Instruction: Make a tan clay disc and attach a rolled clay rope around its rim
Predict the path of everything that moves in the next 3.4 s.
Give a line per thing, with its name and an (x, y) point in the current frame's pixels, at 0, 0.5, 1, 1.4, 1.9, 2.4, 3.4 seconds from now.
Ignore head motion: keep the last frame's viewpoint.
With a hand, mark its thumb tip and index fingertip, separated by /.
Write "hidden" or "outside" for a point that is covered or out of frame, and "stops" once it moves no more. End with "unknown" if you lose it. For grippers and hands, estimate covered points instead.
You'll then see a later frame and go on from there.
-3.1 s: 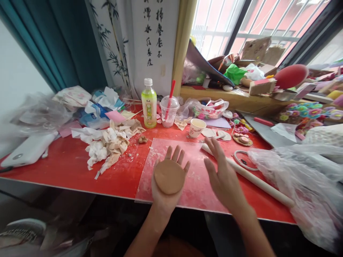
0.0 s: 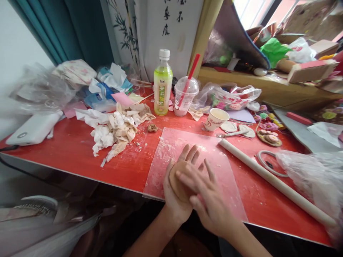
right hand: (188, 195)/(180, 172) (186, 193)/(181, 169) (187, 193)/(184, 168) (189, 204)/(187, 179) (237, 130)/(235, 110) (224, 118)/(221, 109) (195, 194)/(183, 177)

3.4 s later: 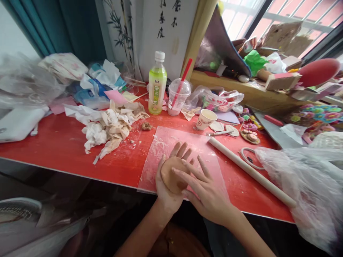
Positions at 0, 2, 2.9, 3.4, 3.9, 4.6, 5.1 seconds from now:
right hand: (187, 186)/(176, 171) (177, 207)/(170, 175) (187, 213)/(187, 179) (189, 212)/(191, 182) (193, 224)/(190, 187) (218, 115)/(213, 117) (195, 200)/(185, 187)

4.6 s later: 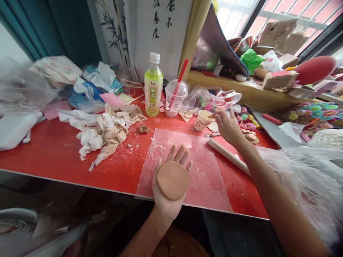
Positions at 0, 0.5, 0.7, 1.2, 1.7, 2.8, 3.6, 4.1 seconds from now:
right hand: (216, 116)/(211, 118) (194, 205)/(184, 193) (193, 203)/(183, 190) (191, 210)/(181, 202) (192, 207)/(183, 196) (190, 206)/(181, 196) (190, 203)/(178, 196) (192, 198)/(183, 188)

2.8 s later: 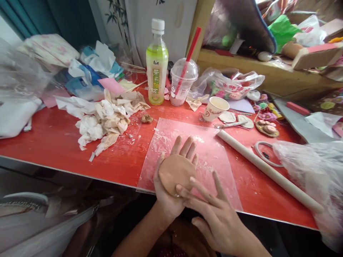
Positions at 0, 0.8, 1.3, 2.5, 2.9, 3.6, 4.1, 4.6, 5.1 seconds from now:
tan clay disc: (177, 175) (177, 177) (179, 176) (179, 177) (178, 177) (179, 177) (181, 185) (208, 181) (195, 153)
left hand: (162, 154)/(181, 136) (164, 154)/(182, 137) (165, 154)/(184, 137) (164, 154)/(184, 137) (165, 154)/(184, 137) (164, 154)/(184, 137) (161, 155)/(189, 137) (209, 164)/(212, 144) (205, 145)/(197, 142)
right hand: (196, 204)/(186, 193) (195, 201)/(183, 193) (198, 196)/(188, 184) (200, 208)/(216, 175) (194, 206)/(209, 170) (194, 194)/(205, 163) (229, 192)/(229, 162) (232, 181)/(200, 162) (254, 117)/(237, 115)

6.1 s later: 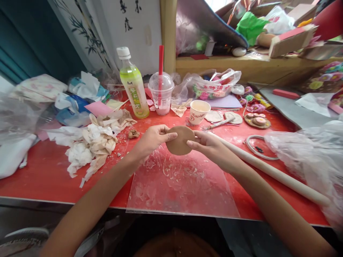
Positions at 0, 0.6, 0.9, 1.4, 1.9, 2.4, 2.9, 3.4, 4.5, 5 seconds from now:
left hand: (181, 134)/(174, 136) (180, 133)/(180, 133) (180, 134)/(179, 128) (181, 136)/(178, 125) (185, 144)/(185, 140) (182, 137)/(180, 132) (182, 138)/(180, 135) (182, 138)/(178, 136) (181, 137)/(177, 137) (183, 138)/(180, 136)
right hand: (186, 141)/(178, 134) (186, 142)/(176, 136) (187, 140)/(178, 135) (187, 138)/(179, 134) (187, 138)/(182, 132) (188, 138)/(186, 135) (188, 139)/(186, 135) (193, 131)/(186, 129) (184, 143)/(181, 137) (185, 142)/(182, 138)

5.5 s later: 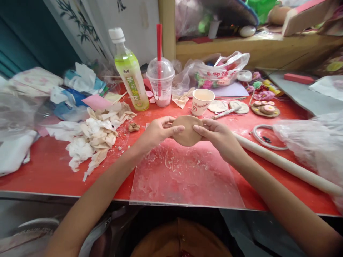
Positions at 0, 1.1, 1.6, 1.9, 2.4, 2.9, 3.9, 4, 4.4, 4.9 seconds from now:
tan clay disc: (187, 131) (183, 130) (184, 124) (191, 134) (196, 129) (193, 129) (179, 142) stops
left hand: (187, 127)/(182, 125) (185, 131)/(180, 129) (179, 127)/(180, 121) (187, 143)/(192, 135) (190, 149)/(195, 127) (183, 139)/(192, 134) (170, 128)/(172, 126) (171, 127)/(173, 123) (180, 135)/(183, 132) (179, 135)/(183, 128)
right hand: (192, 126)/(188, 127) (192, 130)/(190, 128) (188, 131)/(183, 125) (214, 110)/(185, 124) (225, 106)/(195, 112) (220, 106)/(188, 116) (196, 126)/(191, 123) (196, 126)/(191, 125) (197, 122)/(189, 128) (198, 122)/(192, 126)

